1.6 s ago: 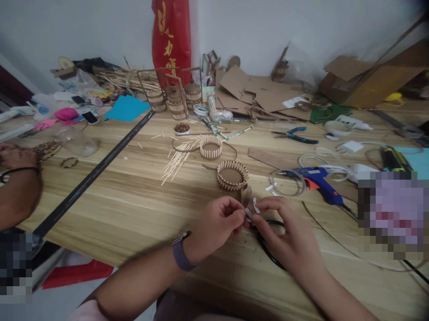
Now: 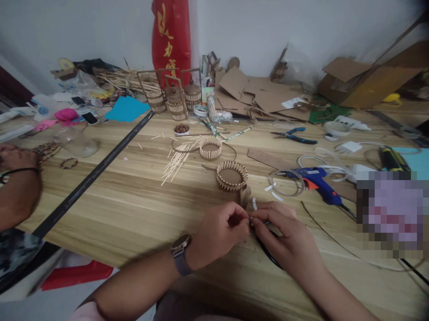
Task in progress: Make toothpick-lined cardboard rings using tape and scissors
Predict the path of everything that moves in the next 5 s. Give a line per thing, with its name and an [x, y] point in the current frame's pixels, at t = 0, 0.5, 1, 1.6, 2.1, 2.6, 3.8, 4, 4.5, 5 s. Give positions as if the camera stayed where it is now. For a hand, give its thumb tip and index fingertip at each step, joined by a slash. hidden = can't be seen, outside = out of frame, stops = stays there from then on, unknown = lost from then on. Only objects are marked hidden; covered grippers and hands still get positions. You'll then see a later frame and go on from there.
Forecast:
small white tape backing scrap: hidden [302, 203] [316, 212] [337, 226] stops
left hand: [246, 223]/[247, 224] [241, 207]/[236, 208] [240, 205]/[235, 211] [232, 198]/[229, 199] [228, 189]/[236, 178] [236, 192]/[237, 183] [234, 187]/[236, 187] [234, 187]/[236, 189] stops
right hand: [254, 218]/[249, 223] [308, 205]/[304, 208] [310, 205]/[301, 201] [254, 203]/[248, 204] [248, 188]/[251, 193] [241, 189]/[244, 193] [241, 189]/[242, 190] [241, 189]/[241, 190] [240, 187]/[241, 191] [250, 181]/[248, 182]

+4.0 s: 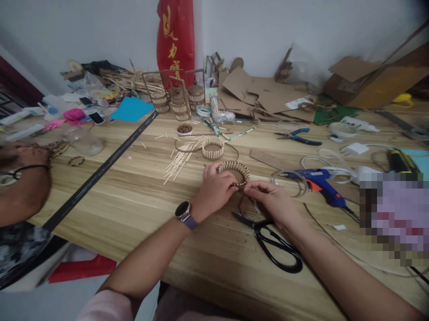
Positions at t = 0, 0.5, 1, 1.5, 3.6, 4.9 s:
toothpick-lined cardboard ring: [234, 175] [233, 176] [234, 176] [232, 174] [268, 137] [272, 138]
brown cardboard strip: [243, 202] [242, 202] [242, 200] [242, 201] [258, 192] [249, 193]
right hand: [242, 189]/[243, 190] [242, 187]/[243, 191] [252, 182]/[250, 183] [240, 185]/[241, 190] [269, 139]/[272, 131] [264, 190]/[265, 190]

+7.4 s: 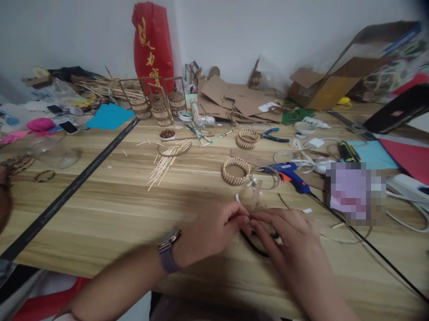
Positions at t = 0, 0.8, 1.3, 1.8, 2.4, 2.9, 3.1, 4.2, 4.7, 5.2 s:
black scissors: [258, 241] [258, 241] [258, 241] [253, 233] [278, 196] stops
brown cardboard strip: [255, 196] [240, 208] [240, 205] [260, 188] [253, 228] [246, 217] [245, 216] [258, 218] [259, 219] [250, 218]
left hand: [247, 217]/[250, 227] [251, 224]/[251, 232] [253, 227]/[254, 238] [235, 209]/[237, 213] [240, 228]/[242, 235] [225, 215]/[225, 215] [225, 215]/[222, 215] [233, 235]/[234, 230] [230, 231]/[232, 233] [234, 221]/[237, 206]
right hand: [254, 222]/[250, 220] [255, 228]/[253, 227] [262, 222]/[264, 232] [256, 236]/[247, 228] [268, 211]/[263, 214] [264, 214]/[275, 223] [263, 214]/[274, 223] [260, 177]/[262, 183] [260, 175]/[263, 182] [261, 195]/[257, 199]

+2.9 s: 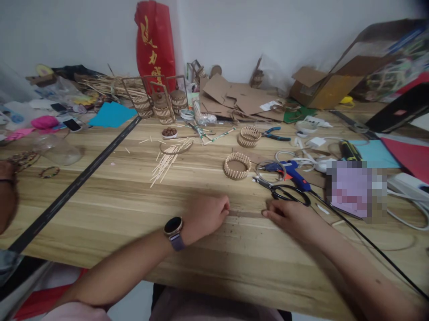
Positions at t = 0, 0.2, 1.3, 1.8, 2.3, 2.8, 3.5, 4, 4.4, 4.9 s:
brown cardboard strip: [247, 214] [246, 213] [259, 215] [260, 215] [251, 214] [243, 212] [251, 207] [243, 216] [236, 214] [231, 214]
thin roll of double-sided tape: [269, 172] [269, 172] [270, 169] [271, 168] [258, 174] [247, 184] [280, 192] [260, 229] [261, 230] [229, 221]
left hand: [226, 211]/[226, 211] [226, 211]/[224, 211] [234, 231]/[235, 226] [231, 227]/[233, 229] [235, 217]/[238, 203] [231, 211]/[229, 208] [238, 222]/[232, 221] [230, 238]/[233, 224] [231, 241]/[232, 226] [233, 244]/[233, 226]
right hand: [265, 210]/[276, 220] [264, 211]/[275, 220] [261, 175]/[263, 181] [261, 173]/[264, 179] [262, 192]/[258, 195] [246, 206]/[246, 208] [283, 187]/[279, 187] [249, 213]/[260, 221] [255, 213]/[269, 223] [229, 212]/[244, 217]

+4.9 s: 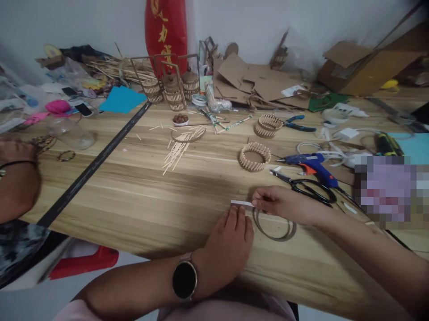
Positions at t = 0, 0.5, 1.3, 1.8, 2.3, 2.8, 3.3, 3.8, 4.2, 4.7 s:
thin roll of double-sided tape: [274, 221] [278, 227] [279, 229] stops
left hand: [247, 236]/[248, 219] [247, 237]/[249, 219] [249, 240]/[249, 222] [248, 241]/[248, 222] [247, 235]/[243, 221] [249, 238]/[241, 223] [247, 229]/[243, 211] [243, 222]/[243, 214] [242, 208]/[244, 213] [249, 214]/[242, 221]
right hand: [246, 204]/[260, 210] [249, 206]/[261, 212] [251, 207]/[262, 214] [251, 205]/[262, 213] [252, 206]/[262, 212] [252, 206]/[262, 212] [254, 205]/[261, 212] stops

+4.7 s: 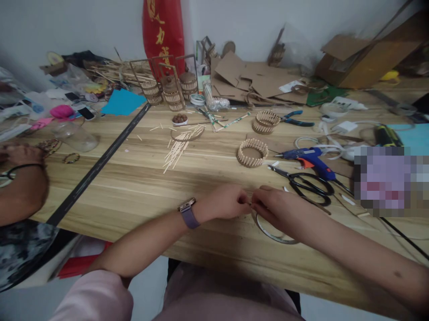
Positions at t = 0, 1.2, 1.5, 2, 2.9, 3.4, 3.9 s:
brown cardboard strip: [251, 200] [264, 196] [248, 208] [251, 211] [239, 211] stops
thin roll of double-sided tape: [278, 225] [291, 261] [294, 244] [318, 242] [268, 230] [263, 230] [261, 228]
left hand: [247, 208]/[241, 215] [233, 202]/[229, 210] [228, 208]/[230, 208] [218, 204]/[222, 209] [230, 225]/[232, 222] [228, 225]/[230, 222] [226, 224]/[231, 221]
right hand: [254, 202]/[257, 210] [274, 231]/[274, 244] [265, 218]/[277, 225] [281, 221]/[297, 226] [240, 209]/[252, 213] [240, 206]/[248, 215] [238, 205]/[243, 215]

